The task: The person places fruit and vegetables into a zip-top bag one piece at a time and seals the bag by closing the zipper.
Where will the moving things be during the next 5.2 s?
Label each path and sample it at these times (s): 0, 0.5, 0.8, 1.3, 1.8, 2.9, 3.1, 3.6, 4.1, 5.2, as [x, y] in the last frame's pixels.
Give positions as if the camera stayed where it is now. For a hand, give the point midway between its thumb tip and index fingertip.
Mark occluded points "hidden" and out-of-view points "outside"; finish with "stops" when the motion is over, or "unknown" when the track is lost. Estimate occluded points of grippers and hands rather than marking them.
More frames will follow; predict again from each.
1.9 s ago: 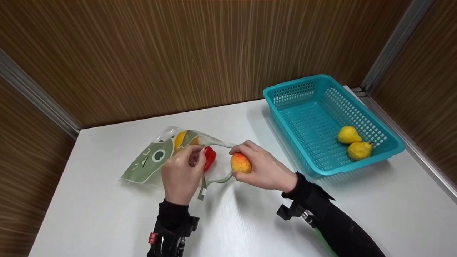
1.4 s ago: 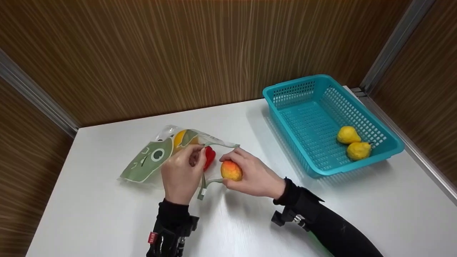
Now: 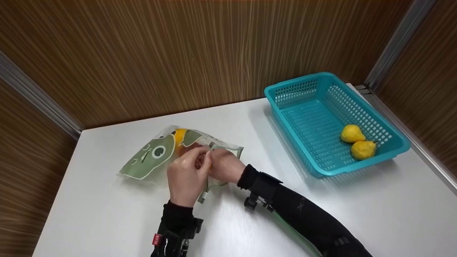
right hand: [211, 160] [213, 157] [211, 160] [207, 162] [216, 165] [251, 168] [264, 167] [313, 148] [347, 132] [351, 155]

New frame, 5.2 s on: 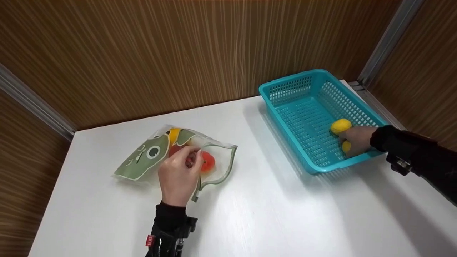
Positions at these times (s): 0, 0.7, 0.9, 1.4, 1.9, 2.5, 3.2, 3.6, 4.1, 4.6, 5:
yellow pear with dark stem: [348, 146] [344, 141] [340, 136] [319, 136] [287, 146] [233, 163] [226, 169] [220, 170] [210, 163] [205, 164] [205, 163]
right hand: [345, 151] [343, 144] [339, 140] [318, 139] [283, 148] [230, 163] [222, 169] [217, 169] [209, 163] [201, 159] [203, 158]

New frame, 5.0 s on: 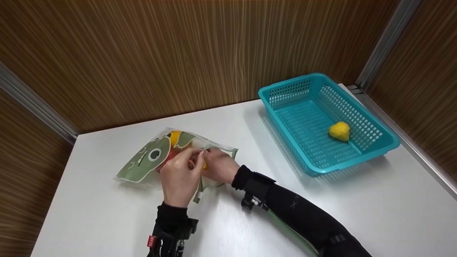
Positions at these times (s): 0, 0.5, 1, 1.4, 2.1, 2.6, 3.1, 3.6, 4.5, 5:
right hand: [204, 161] [204, 160] [214, 167] [223, 169] [238, 165] [264, 160] [296, 149] [330, 126] [335, 131] [338, 135]

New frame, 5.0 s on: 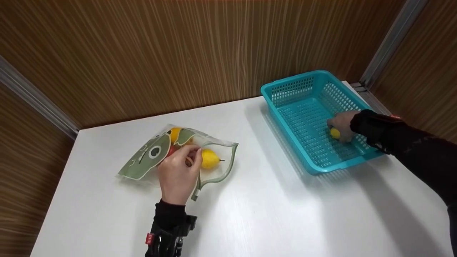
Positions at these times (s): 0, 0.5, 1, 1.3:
yellow pear: [336, 133] [337, 130] [333, 119] [324, 119]
right hand: [340, 134] [341, 134] [333, 124] [325, 124]

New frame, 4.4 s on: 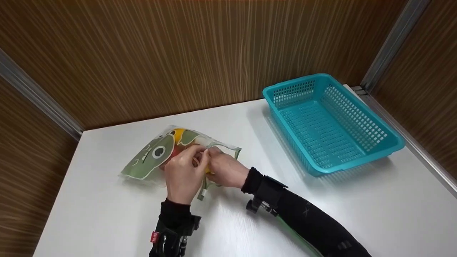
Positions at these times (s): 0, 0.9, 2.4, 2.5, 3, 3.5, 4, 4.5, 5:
clear zip-top bag with green cartoon print: [176, 153] [175, 152] [176, 153] [176, 153] [178, 153] [183, 156] [200, 162] [208, 162] [211, 157]
red-orange peach: hidden hidden [201, 154] [201, 154] [201, 154] [201, 153] [208, 156] [215, 159] [224, 155]
yellow pear with dark stem: [211, 159] [211, 159] [211, 159] [211, 159] [211, 159] [207, 166] [203, 173] [199, 180] hidden
yellow pear: [208, 170] [202, 169] [209, 166] [209, 166] [209, 166] [204, 167] [207, 173] [216, 172] [219, 171]
left hand: [210, 149] [205, 147] [199, 146] [200, 147] [201, 146] [201, 148] [226, 162] [241, 185] [215, 165]
right hand: [207, 164] [201, 166] [237, 153] [236, 155] [232, 161] [235, 153] [255, 133] [265, 126] [273, 124]

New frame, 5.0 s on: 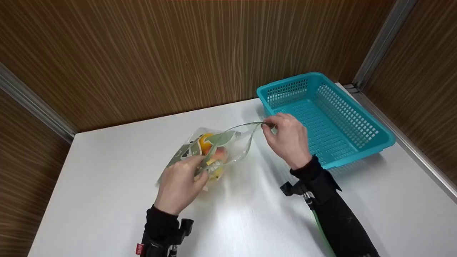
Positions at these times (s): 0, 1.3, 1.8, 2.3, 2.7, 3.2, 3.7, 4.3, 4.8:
red-orange peach: [219, 154] [220, 155] [224, 159] [228, 170] [232, 171] hidden hidden [226, 170] [223, 165]
yellow pear with dark stem: hidden [189, 170] [193, 171] [200, 176] hidden hidden hidden [197, 173] [192, 171]
yellow pear: [215, 171] [205, 162] [209, 163] [213, 173] [218, 174] [220, 174] [221, 175] [210, 173] [207, 169]
left hand: [211, 164] [184, 141] [185, 141] [205, 146] [215, 148] [219, 150] [216, 149] [198, 145] [187, 143]
right hand: [267, 122] [252, 135] [245, 138] [229, 149] [227, 149] [226, 151] [226, 151] [228, 149] [231, 147]

